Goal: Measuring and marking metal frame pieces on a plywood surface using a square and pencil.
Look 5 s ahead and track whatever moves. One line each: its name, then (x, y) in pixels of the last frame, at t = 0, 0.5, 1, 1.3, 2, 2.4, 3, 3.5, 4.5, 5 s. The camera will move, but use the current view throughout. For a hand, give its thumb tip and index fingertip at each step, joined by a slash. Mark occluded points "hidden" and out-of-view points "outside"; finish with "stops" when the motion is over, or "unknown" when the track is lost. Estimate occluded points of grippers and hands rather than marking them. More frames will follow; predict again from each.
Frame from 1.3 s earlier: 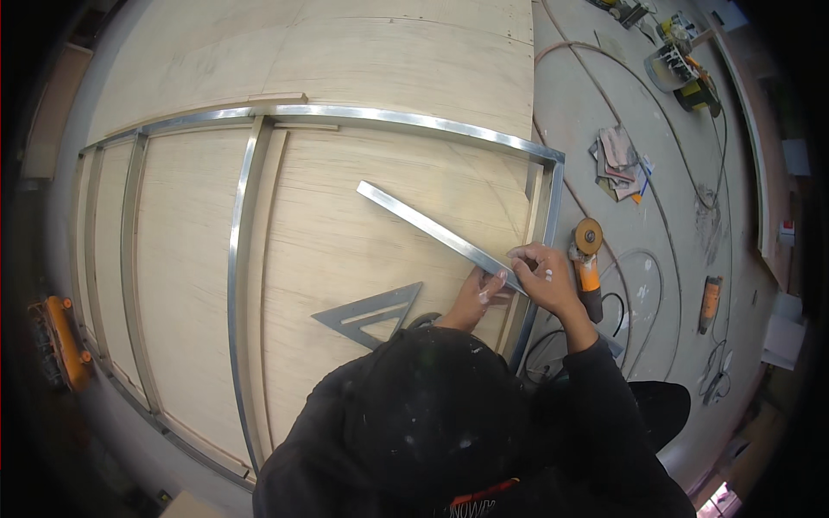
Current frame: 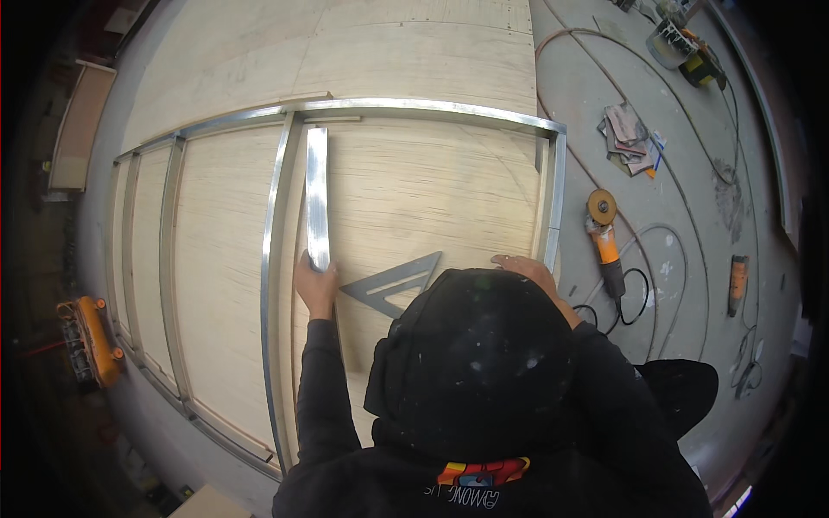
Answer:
short shiny metal tube: (319, 237) (313, 145) stops
gray triangular speed square: (396, 286) (403, 283) (381, 177) (414, 107) (412, 93) (431, 164) (403, 120) (409, 117) stops
short yellow pencil: hidden hidden hidden hidden hidden (464, 202) (443, 201) (460, 226) stops
left hand: (331, 261)/(309, 250) (397, 299)/(388, 263) (379, 182)/(362, 147) (414, 106)/(408, 75) (405, 123)/(403, 110) (438, 174)/(427, 168) (394, 83)/(399, 86) (435, 109)/(410, 85) stops
right hand: (499, 270)/(497, 261) (498, 270)/(495, 262) (495, 269)/(493, 260) (499, 271)/(498, 264) (501, 268)/(496, 261) (450, 220)/(452, 210) (425, 223)/(433, 207) (448, 261)/(450, 223) stops

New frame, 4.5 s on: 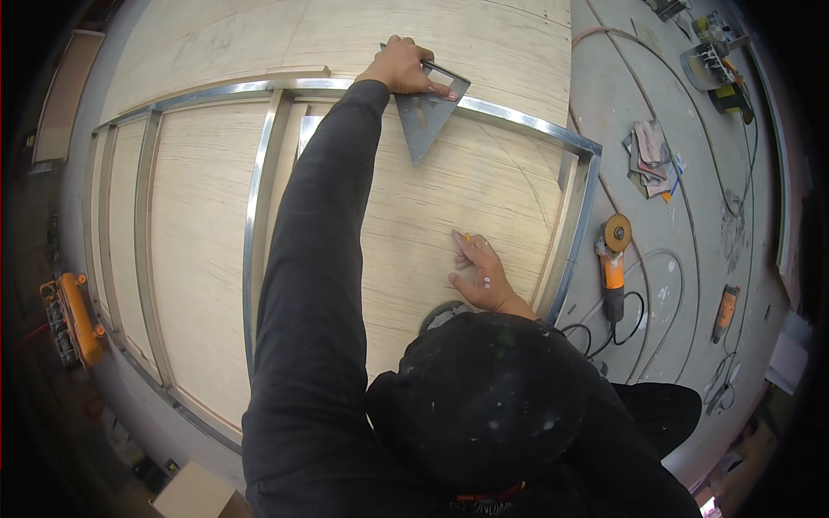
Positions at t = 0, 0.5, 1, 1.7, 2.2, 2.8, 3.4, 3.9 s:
gray triangular speed square: (425, 110) (426, 111) (430, 111) (433, 110) (432, 110) (430, 112) (431, 110) (389, 239)
short yellow pencil: (466, 238) (468, 236) (474, 178) (479, 90) (485, 100) hidden hidden (395, 309)
left hand: (453, 101)/(426, 68) (453, 100)/(425, 66) (457, 99)/(431, 64) (458, 100)/(432, 62) (459, 101)/(432, 60) (458, 102)/(430, 61) (457, 102)/(430, 61) (395, 198)/(370, 188)
right hand: (454, 276)/(455, 231) (455, 275)/(455, 231) (468, 189)/(461, 174) (481, 96)/(481, 97) (478, 97)/(484, 98) (464, 111)/(466, 110) (459, 127)/(460, 127) (523, 323)/(518, 308)

